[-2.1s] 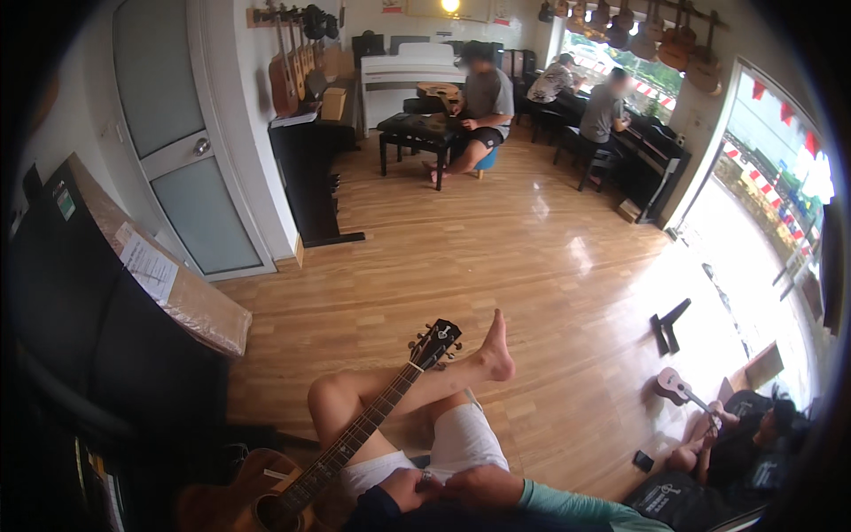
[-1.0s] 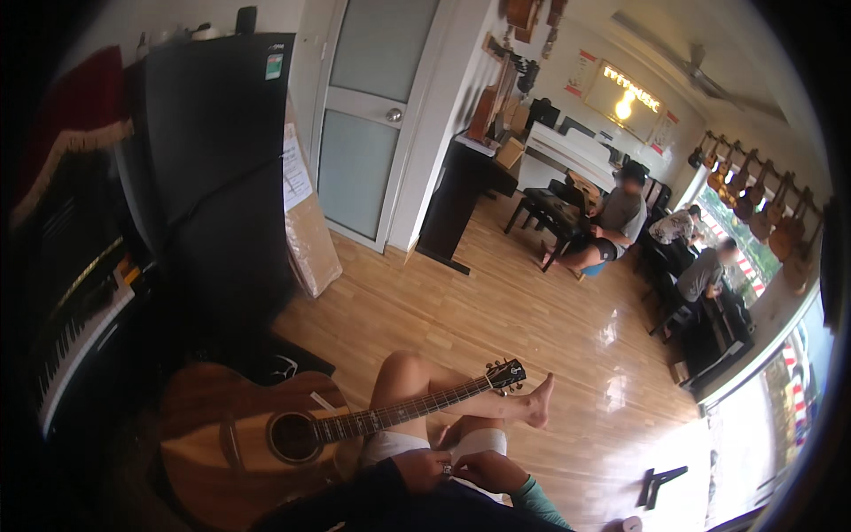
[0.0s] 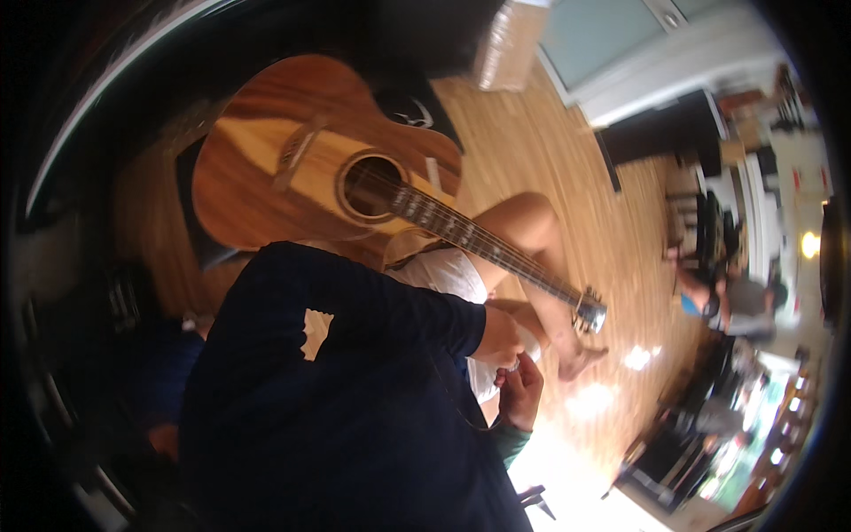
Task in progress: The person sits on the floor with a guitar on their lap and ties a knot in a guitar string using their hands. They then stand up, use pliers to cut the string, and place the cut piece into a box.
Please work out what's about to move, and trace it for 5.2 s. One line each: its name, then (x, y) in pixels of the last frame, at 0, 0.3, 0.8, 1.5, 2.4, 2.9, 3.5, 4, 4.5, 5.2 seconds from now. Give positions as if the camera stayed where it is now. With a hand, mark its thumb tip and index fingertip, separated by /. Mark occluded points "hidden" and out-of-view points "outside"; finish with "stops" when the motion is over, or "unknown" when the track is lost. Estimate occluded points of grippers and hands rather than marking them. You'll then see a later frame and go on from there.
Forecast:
thin guitar string: hidden (508, 363) (527, 361) (526, 349) (532, 331) (540, 336) (525, 334) (522, 332) (519, 334) (521, 339)
left hand: (495, 363)/(489, 356) (493, 349)/(488, 339) (529, 350)/(536, 345) (540, 334)/(557, 339) (539, 320)/(538, 321) (544, 333)/(552, 329) (524, 326)/(527, 329) (528, 332)/(534, 331) (523, 335)/(528, 334) (524, 339)/(535, 342)
right hand: (510, 363)/(504, 357) (515, 349)/(508, 348) (522, 364)/(522, 352) (530, 348)/(526, 340) (525, 355)/(534, 337) (533, 345)/(536, 338) (523, 348)/(525, 340) (520, 342)/(517, 337) (513, 340)/(511, 337) (516, 341)/(507, 340)

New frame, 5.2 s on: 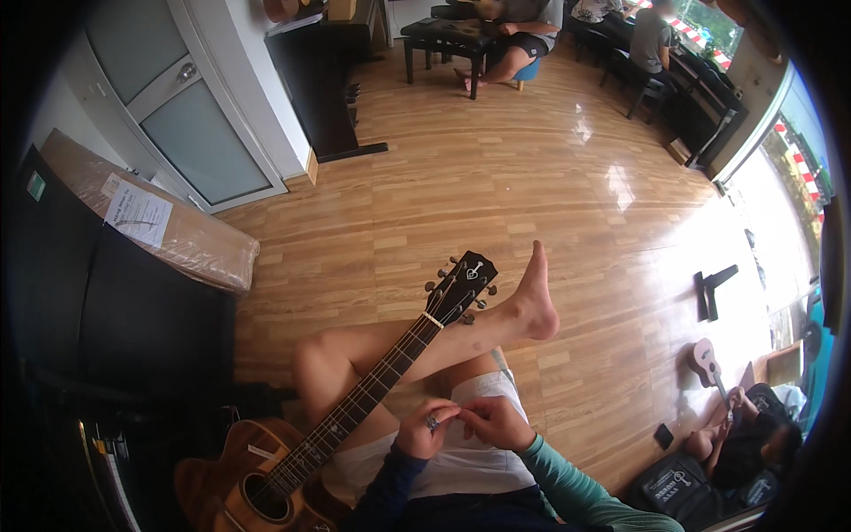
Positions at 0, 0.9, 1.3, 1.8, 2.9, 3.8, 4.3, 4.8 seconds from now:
thin guitar string: (460, 412) (454, 397) (463, 400) (470, 412) (447, 386) (457, 400) (461, 400) (468, 406)
left hand: (459, 414)/(464, 408) (452, 394)/(451, 391) (462, 398)/(461, 392) (465, 410)/(469, 406) (450, 388)/(444, 384) (452, 395)/(449, 396) (457, 396)/(460, 397) (463, 408)/(457, 399)
right hand: (464, 415)/(461, 420) (456, 402)/(454, 399) (465, 402)/(460, 405) (474, 410)/(474, 418) (455, 396)/(454, 399) (462, 406)/(463, 401) (466, 405)/(466, 400) (473, 410)/(475, 404)

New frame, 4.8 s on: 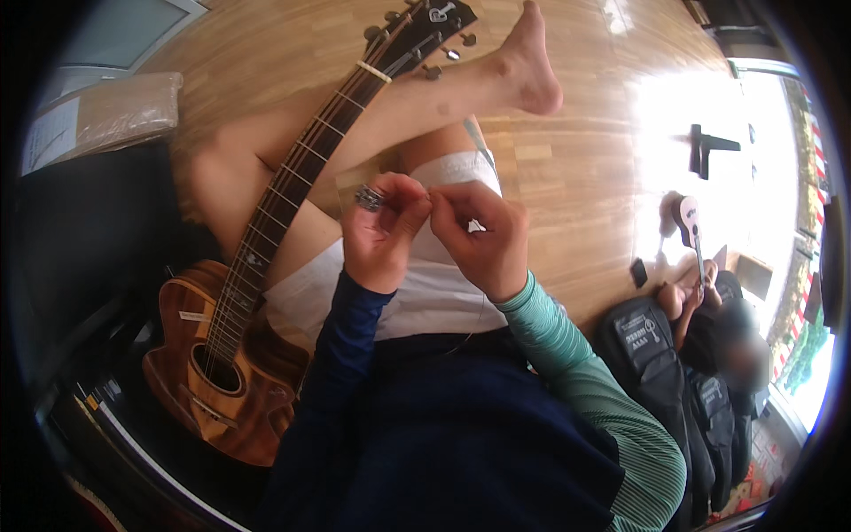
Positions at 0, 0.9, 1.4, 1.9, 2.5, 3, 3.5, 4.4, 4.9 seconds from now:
thin guitar string: (431, 198) (426, 216) (439, 210) (430, 198) (429, 176) (425, 182) (414, 181) (437, 215) (429, 191)
left hand: (423, 202)/(414, 187) (417, 226)/(402, 208) (425, 222)/(431, 212) (427, 191)/(429, 192) (416, 170)/(419, 171) (415, 176)/(414, 176) (394, 170)/(395, 162) (429, 217)/(420, 211) (422, 196)/(417, 196)
right hand: (438, 205)/(442, 194) (439, 218)/(446, 210) (446, 223)/(446, 213) (432, 206)/(425, 204) (433, 189)/(430, 185) (434, 188)/(434, 181) (422, 196)/(418, 186) (447, 197)/(438, 222) (438, 192)/(440, 188)

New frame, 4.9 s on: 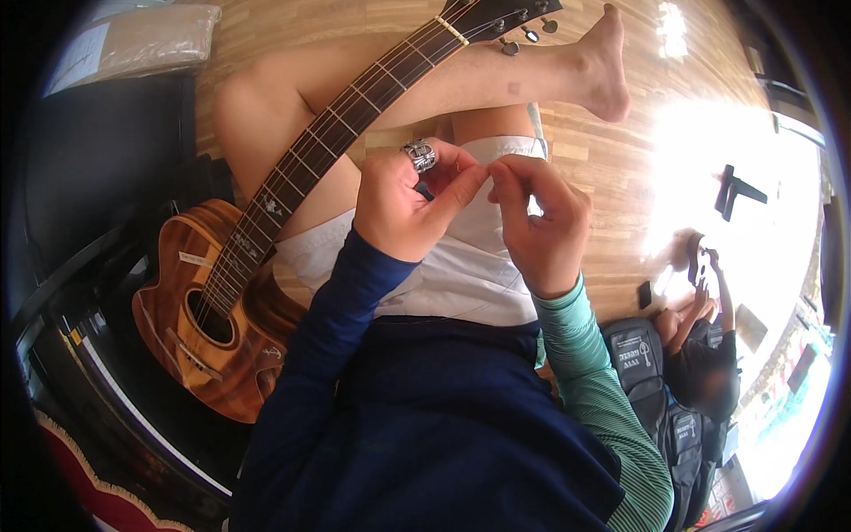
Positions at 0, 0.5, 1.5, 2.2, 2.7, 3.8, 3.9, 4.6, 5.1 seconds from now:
thin guitar string: (489, 170) (491, 180) (500, 159) (501, 165) (491, 164) (502, 187) (509, 201) (506, 199) (495, 188)
left hand: (482, 174)/(474, 172) (471, 178)/(466, 171) (486, 173)/(482, 145) (475, 164)/(484, 155) (455, 160)/(461, 163) (489, 191)/(471, 180) (497, 197)/(480, 185) (483, 178)/(492, 173) (472, 178)/(489, 164)
right hand: (499, 174)/(502, 169) (505, 173)/(485, 176) (500, 177)/(515, 132) (503, 185)/(513, 172) (505, 178)/(510, 161) (529, 180)/(525, 150) (535, 183)/(539, 163) (534, 193)/(542, 173) (494, 195)/(507, 179)

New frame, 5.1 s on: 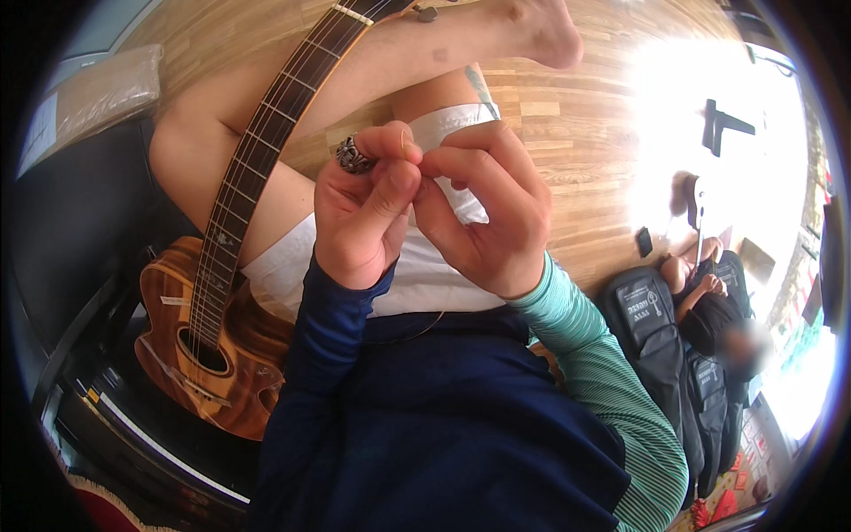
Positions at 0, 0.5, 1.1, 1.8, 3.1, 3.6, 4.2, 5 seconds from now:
thin guitar string: (419, 176) (399, 183) (444, 154) (438, 199) (416, 195) (432, 195) (444, 168) (436, 160)
left hand: (389, 171)/(404, 150) (378, 159)/(390, 137) (421, 160)/(412, 146) (378, 203)/(397, 139) (402, 208)/(406, 204) (422, 215)/(422, 207) (443, 192)/(441, 182) (438, 170)/(432, 161)
right hand: (422, 182)/(427, 163) (409, 195)/(404, 186) (446, 171)/(449, 144) (451, 195)/(441, 188) (427, 184)/(418, 197) (434, 191)/(428, 190) (454, 156)/(446, 165) (443, 159)/(441, 159)

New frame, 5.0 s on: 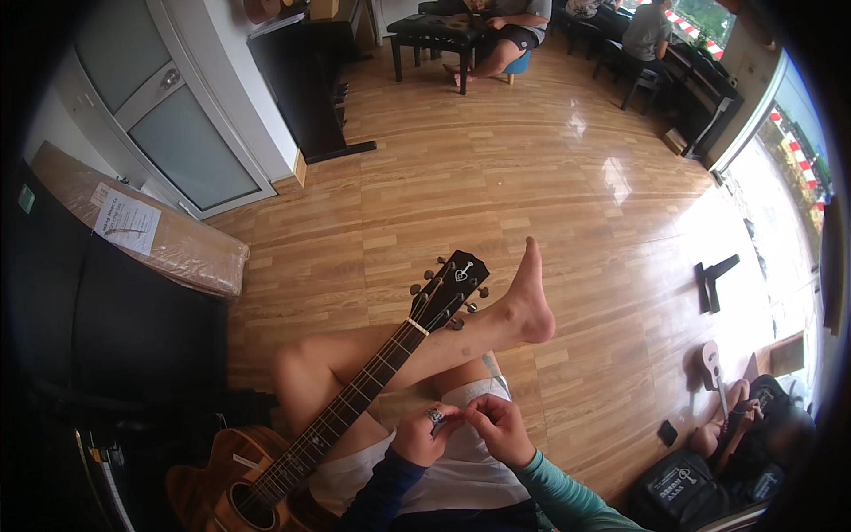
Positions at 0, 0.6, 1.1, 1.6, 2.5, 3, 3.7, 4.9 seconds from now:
left hand: (465, 421)/(462, 415) (452, 419)/(449, 422) (461, 408)/(460, 403) (455, 403)/(456, 397) (461, 420)/(465, 415) (460, 432)/(458, 422) (450, 425)/(436, 400) (433, 415)/(423, 382)
right hand: (469, 414)/(467, 414) (466, 415)/(462, 419) (472, 401)/(465, 409) (474, 396)/(468, 406) (474, 415)/(471, 414) (467, 423)/(472, 417) (460, 423)/(461, 417) (454, 424)/(461, 423)

